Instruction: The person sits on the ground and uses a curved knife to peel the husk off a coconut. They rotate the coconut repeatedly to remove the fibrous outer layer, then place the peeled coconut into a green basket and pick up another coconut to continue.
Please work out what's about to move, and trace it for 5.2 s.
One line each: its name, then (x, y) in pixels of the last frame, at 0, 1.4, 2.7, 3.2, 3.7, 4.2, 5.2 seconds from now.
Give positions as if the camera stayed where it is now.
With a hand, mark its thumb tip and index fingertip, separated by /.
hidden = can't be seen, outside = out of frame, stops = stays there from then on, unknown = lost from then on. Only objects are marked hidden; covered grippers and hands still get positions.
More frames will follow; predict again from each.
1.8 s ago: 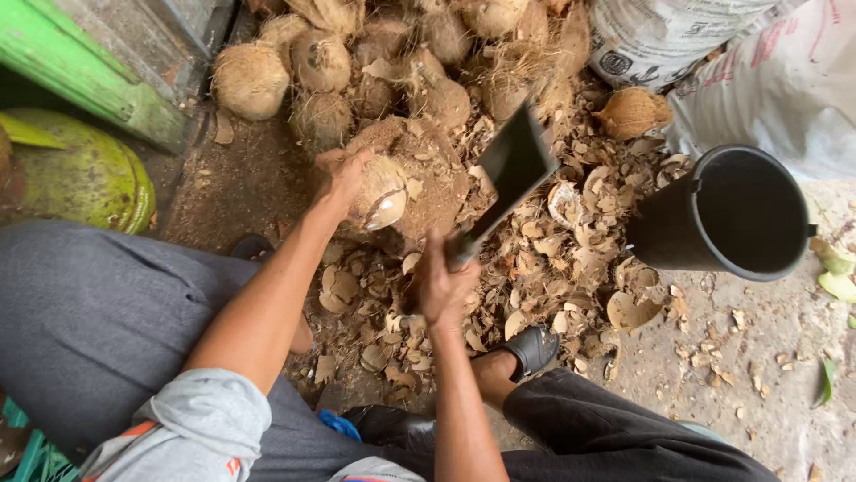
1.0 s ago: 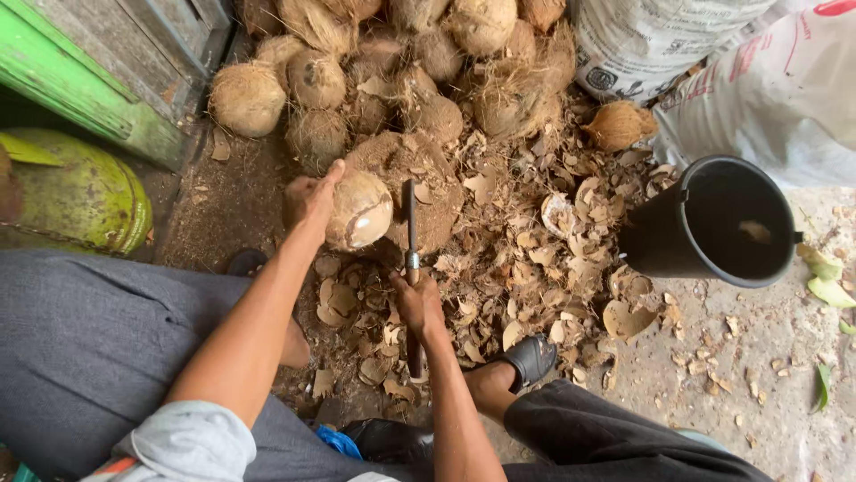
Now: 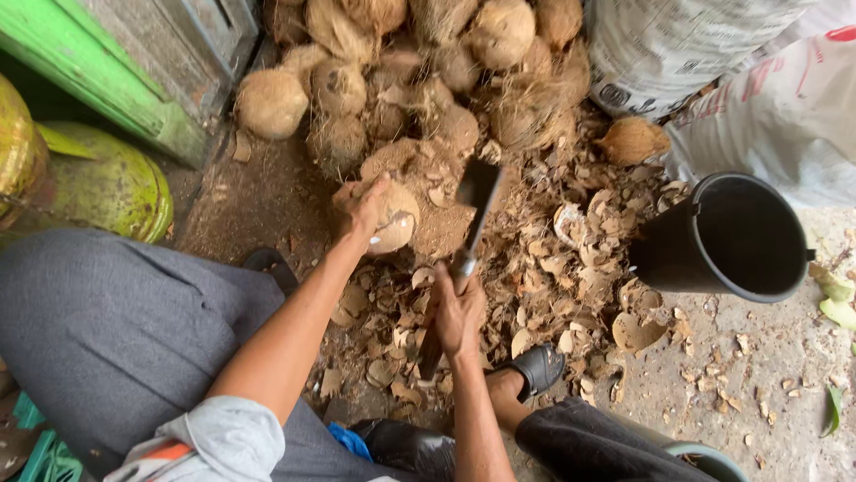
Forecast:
cleaver knife with wooden handle: (464, 257) (452, 264) (439, 272) (470, 253) (437, 262) (455, 252) (457, 273)
right hand: (437, 276)/(438, 294) (426, 273)/(432, 294) (418, 285)/(418, 299) (436, 266)/(436, 292) (416, 280)/(418, 298) (432, 272)/(427, 287) (439, 281)/(438, 286)

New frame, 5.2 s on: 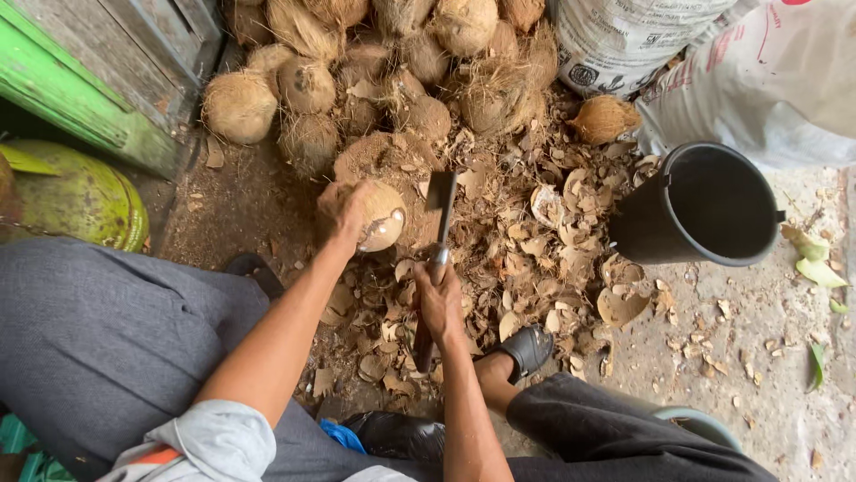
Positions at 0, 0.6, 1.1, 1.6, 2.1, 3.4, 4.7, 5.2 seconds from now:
cleaver knife with wooden handle: (440, 254) (466, 237) (422, 250) (428, 248) (443, 239) (413, 251) (412, 255) (417, 248)
right hand: (422, 264)/(423, 269) (427, 252)/(426, 273) (402, 257)/(402, 271) (407, 255)/(409, 282) (418, 250)/(421, 276) (397, 261)/(403, 284) (394, 266)/(399, 287) (399, 258)/(405, 275)

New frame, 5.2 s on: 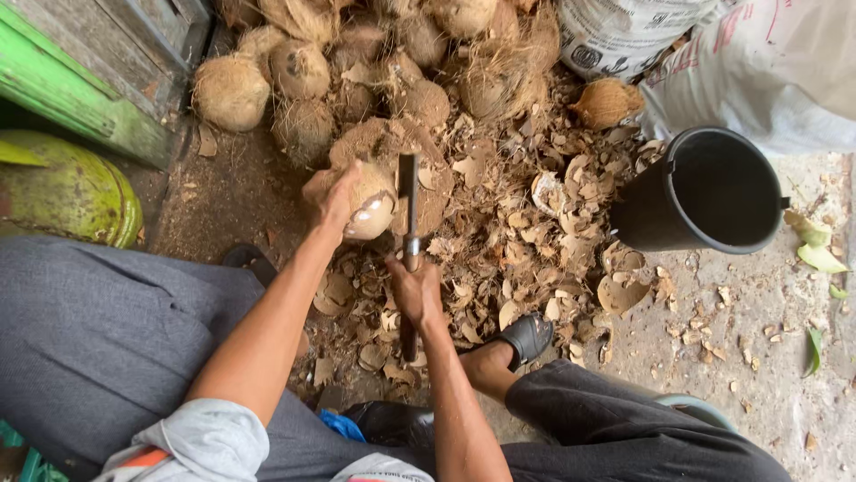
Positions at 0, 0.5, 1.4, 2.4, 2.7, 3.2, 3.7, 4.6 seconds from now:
cleaver knife with wooden handle: (411, 244) (418, 239) (408, 249) (473, 232) (431, 228) (404, 245) (410, 249) (396, 268)
right hand: (393, 254)/(399, 271) (397, 251)/(405, 279) (405, 258)/(404, 270) (422, 249)/(426, 274) (406, 258)/(403, 269) (383, 257)/(391, 283) (390, 258)/(395, 279) (379, 273)/(388, 293)

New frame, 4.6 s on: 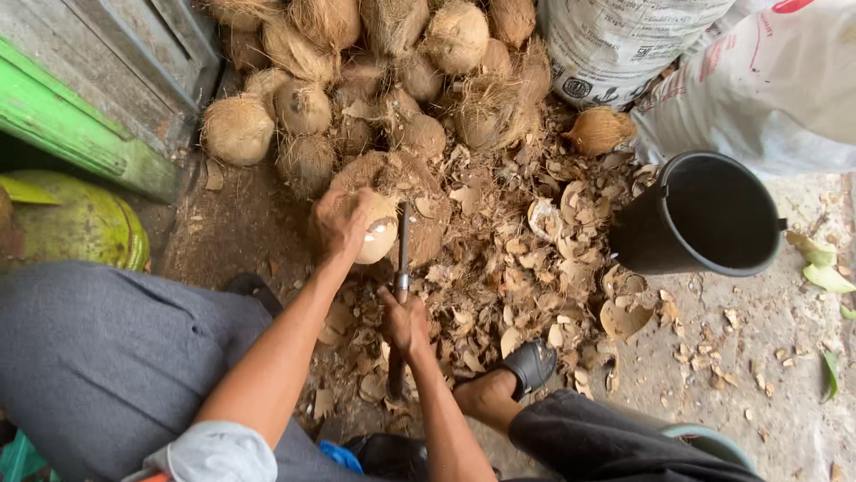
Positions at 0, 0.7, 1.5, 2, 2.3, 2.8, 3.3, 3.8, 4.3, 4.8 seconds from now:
partly shelled coconut: (362, 226) (364, 217) (360, 217) (356, 208) (355, 210) (357, 210) (356, 212) (360, 203) (361, 221) (356, 218)
cleaver knife with wooden handle: (401, 281) (430, 253) (405, 275) (441, 242) (411, 255) (437, 238) (428, 249) (408, 258) (432, 257) (401, 269)
left hand: (362, 179)/(358, 182) (365, 190)/(351, 192) (354, 185)/(333, 191) (358, 167)/(348, 193) (358, 170)/(345, 194) (357, 178)/(340, 199) (358, 169)/(348, 194) (352, 175)/(349, 181) (352, 182)/(353, 201) (349, 179)/(352, 199)
right hand: (385, 286)/(393, 306) (407, 267)/(410, 282) (383, 290)/(384, 303) (420, 262)/(423, 283) (394, 261)/(400, 288) (402, 256)/(404, 280) (401, 251)/(399, 272) (388, 275)/(391, 296) (402, 271)/(404, 294) (387, 274)/(390, 295)

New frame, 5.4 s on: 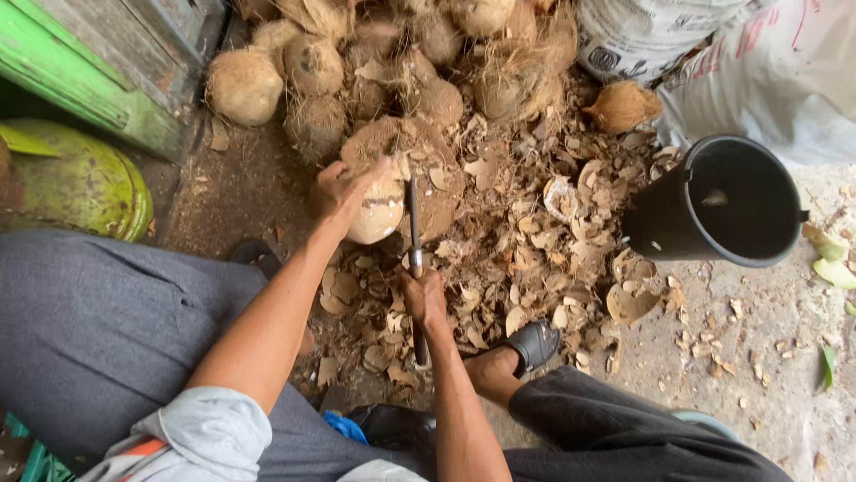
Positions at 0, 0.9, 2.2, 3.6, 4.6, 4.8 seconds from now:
cleaver knife with wooden handle: (416, 256) (425, 247) (446, 247) (450, 243) (422, 260) (418, 262)
left hand: (377, 170)/(359, 189) (377, 167)/(369, 179) (374, 168)/(372, 190) (375, 165)/(354, 194) (409, 199)/(373, 155) (393, 179)/(361, 174)
right hand: (402, 274)/(407, 290) (409, 259)/(410, 280) (418, 263)/(422, 286) (418, 258)/(422, 286) (400, 279)/(404, 295) (399, 281)/(406, 296)

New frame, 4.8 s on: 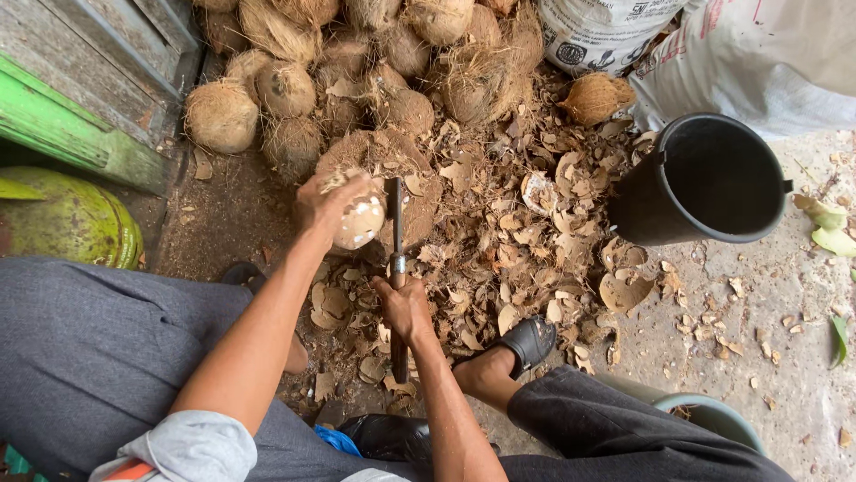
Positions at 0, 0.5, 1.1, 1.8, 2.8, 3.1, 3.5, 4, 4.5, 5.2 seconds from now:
cleaver knife with wooden handle: (399, 264) (429, 245) (399, 249) (424, 239) (439, 234) (400, 250) (438, 240) (404, 240) (402, 254) (407, 259)
left hand: (363, 184)/(335, 182) (344, 167)/(334, 187) (342, 163)/(316, 180) (338, 168)/(305, 183) (360, 181)/(334, 172) (353, 194)/(335, 175) (357, 190)/(355, 176) (369, 192)/(344, 176) (302, 200)/(352, 179) (361, 179)/(326, 169)
right hand: (381, 284)/(389, 299) (398, 258)/(403, 283) (380, 260)/(380, 279) (395, 257)/(400, 278) (406, 250)/(409, 273) (389, 268)/(394, 283) (402, 247)/(404, 265) (386, 265)/(391, 282) (381, 280)/(388, 297) (384, 271)/(389, 288)

